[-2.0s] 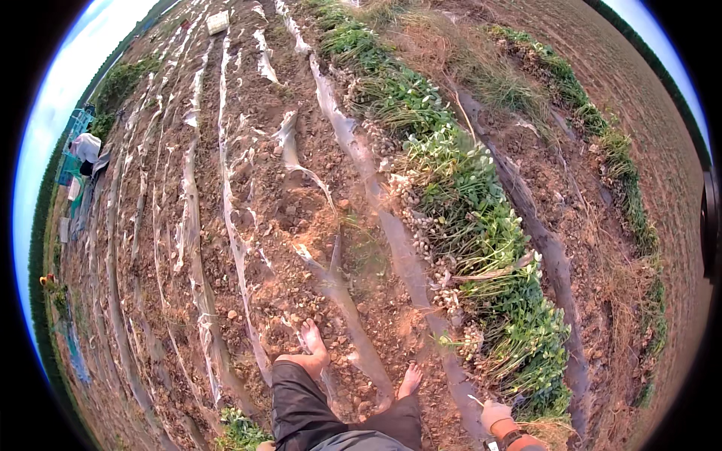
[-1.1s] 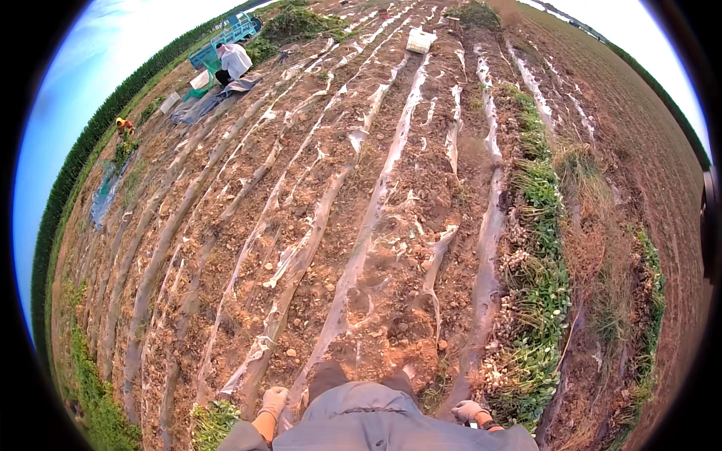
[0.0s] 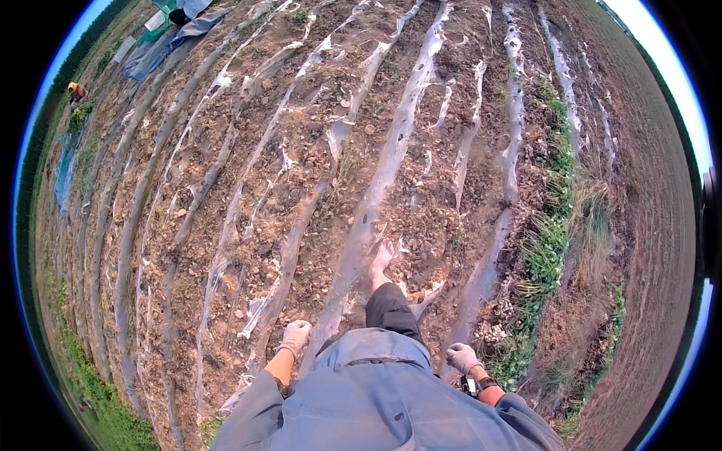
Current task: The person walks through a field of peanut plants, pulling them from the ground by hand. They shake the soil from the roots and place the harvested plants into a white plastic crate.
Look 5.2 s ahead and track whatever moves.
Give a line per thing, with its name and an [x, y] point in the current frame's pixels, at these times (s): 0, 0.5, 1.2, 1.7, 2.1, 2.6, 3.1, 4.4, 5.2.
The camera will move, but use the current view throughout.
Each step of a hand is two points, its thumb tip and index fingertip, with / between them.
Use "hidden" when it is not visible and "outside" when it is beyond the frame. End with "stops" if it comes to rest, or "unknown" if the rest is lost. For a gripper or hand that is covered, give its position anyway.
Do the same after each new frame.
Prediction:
left hand: [309, 325]/[312, 327] [309, 231]/[311, 234] [337, 72]/[337, 76] [363, 43]/[363, 46] [356, 30]/[357, 32] [382, 11]/[382, 14] outside outside outside
right hand: [448, 350]/[447, 350] [466, 181]/[463, 182] [448, 150]/[446, 155] [450, 47]/[450, 51] [449, 26]/[450, 29] [449, 23]/[449, 26] [464, 16]/[463, 19] [467, 7]/[467, 9] outside/[508, 1]

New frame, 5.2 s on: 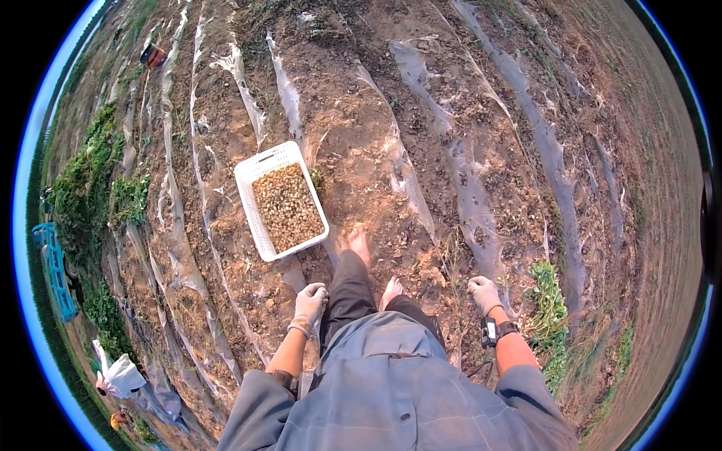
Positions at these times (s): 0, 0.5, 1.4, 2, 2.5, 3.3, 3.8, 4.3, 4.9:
left hand: [323, 290]/[325, 287] [305, 186]/[309, 189] [319, 64]/[320, 66] [349, 86]/[347, 89] [380, 110]/[386, 109] [378, 108]/[381, 108] stops
right hand: [469, 285]/[468, 285] [446, 222]/[447, 225] [411, 98]/[412, 102] [389, 104]/[391, 108] [412, 128]/[413, 129] [414, 123]/[415, 122] [416, 119]/[417, 117] [415, 114]/[415, 111] [393, 108]/[395, 108]

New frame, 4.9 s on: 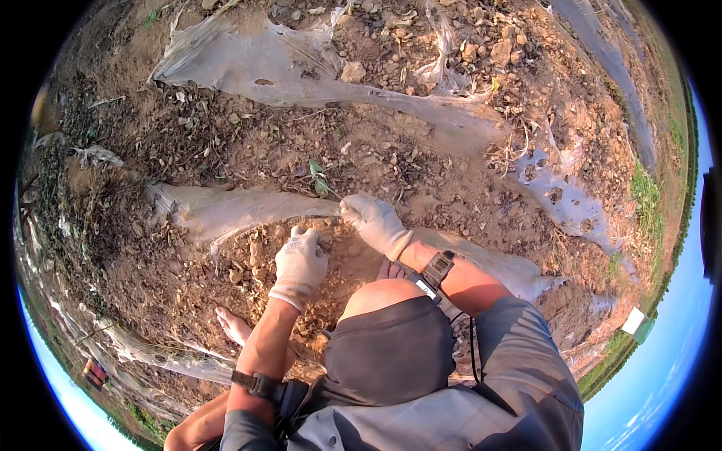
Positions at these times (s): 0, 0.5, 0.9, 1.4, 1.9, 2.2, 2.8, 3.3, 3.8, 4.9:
left hand: [317, 248]/[318, 240] [301, 216]/[311, 215] [317, 207]/[321, 226] [292, 201]/[284, 227] [294, 198]/[301, 202] [325, 143]/[329, 149] [406, 111]/[392, 103] [366, 124]/[357, 123] outside/[349, 2] [344, 437]/[348, 434]
right hand: [345, 214]/[347, 207] [317, 255]/[306, 244] [338, 228]/[331, 219] [377, 170]/[374, 151] [412, 124]/[413, 108] [503, 87]/[508, 76] [574, 78]/[579, 72] [567, 82]/[569, 84] outside [260, 163]/[264, 162]

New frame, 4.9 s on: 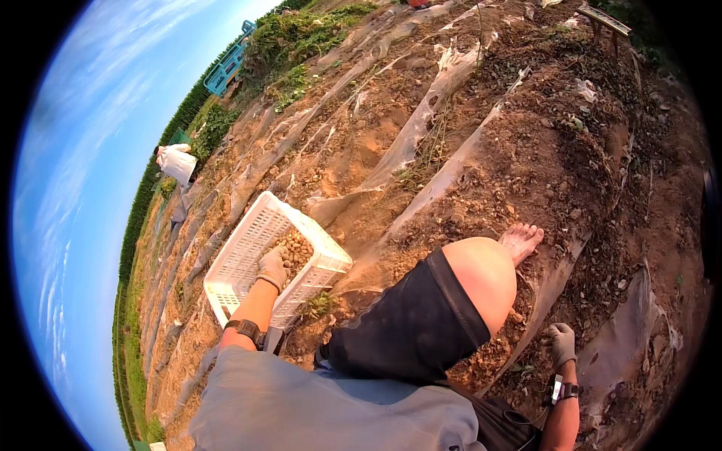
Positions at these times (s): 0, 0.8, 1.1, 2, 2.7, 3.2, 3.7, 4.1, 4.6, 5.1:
left hand: [284, 245]/[285, 251] [387, 204]/[388, 207] [363, 254]/[362, 253] [359, 241]/[351, 242] [418, 196]/[418, 193] [422, 193]/[419, 193] [423, 172]/[422, 176] [427, 177]/[428, 173] [425, 159]/[422, 155] [438, 163]/[435, 162]
right hand: [551, 326]/[549, 327] [558, 374]/[560, 374] [571, 360]/[571, 361] [567, 280]/[568, 279] [561, 296]/[562, 297] [559, 301]/[561, 303] stops

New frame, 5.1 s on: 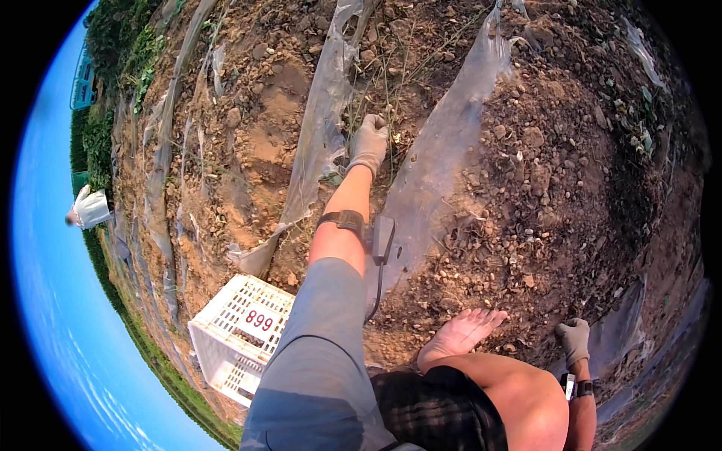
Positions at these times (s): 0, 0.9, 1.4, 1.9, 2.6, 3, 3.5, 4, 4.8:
white plastic crate of peanuts: [241, 336] [241, 336] [241, 336] [241, 336] [241, 336] [241, 336] [241, 336] [256, 348] [313, 186]
left hand: [386, 125]/[380, 123] [397, 141]/[395, 132] [381, 117]/[377, 113] [396, 115]/[391, 110] [522, 255]/[517, 256] [438, 233]/[433, 240] [219, 349]/[222, 350] [253, 335]/[252, 332] outside
right hand: [561, 328]/[563, 334] [562, 326]/[564, 333] [562, 328]/[565, 334] [561, 327]/[562, 332] [511, 271]/[517, 265] [468, 299]/[477, 301] [536, 278]/[538, 279] [557, 278]/[562, 265] [576, 313]/[591, 296]

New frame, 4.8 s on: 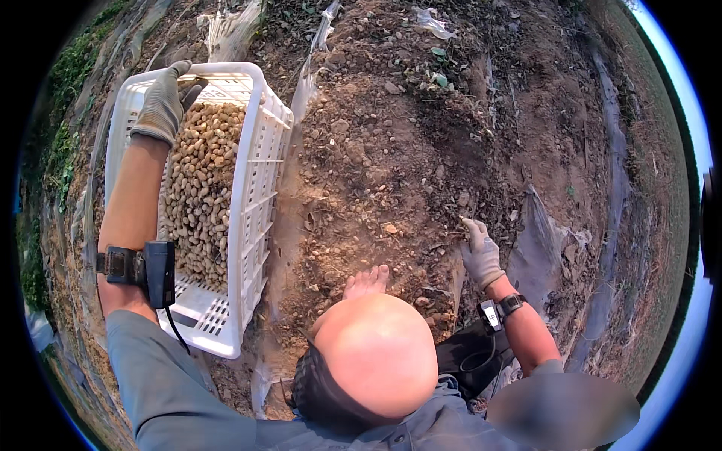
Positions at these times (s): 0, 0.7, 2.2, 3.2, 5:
white plastic crate of peanuts: [201, 197] [235, 150] [234, 129] [247, 178] [247, 178]
left hand: [184, 63]/[189, 64] [301, 91]/[300, 78] [298, 91]/[301, 81] [429, 87]/[438, 94] [464, 151]/[477, 155]
right hand: [466, 243]/[467, 220] [444, 136]/[455, 110] [461, 134]/[459, 126] [446, 111]/[444, 99] [438, 112]/[432, 110]

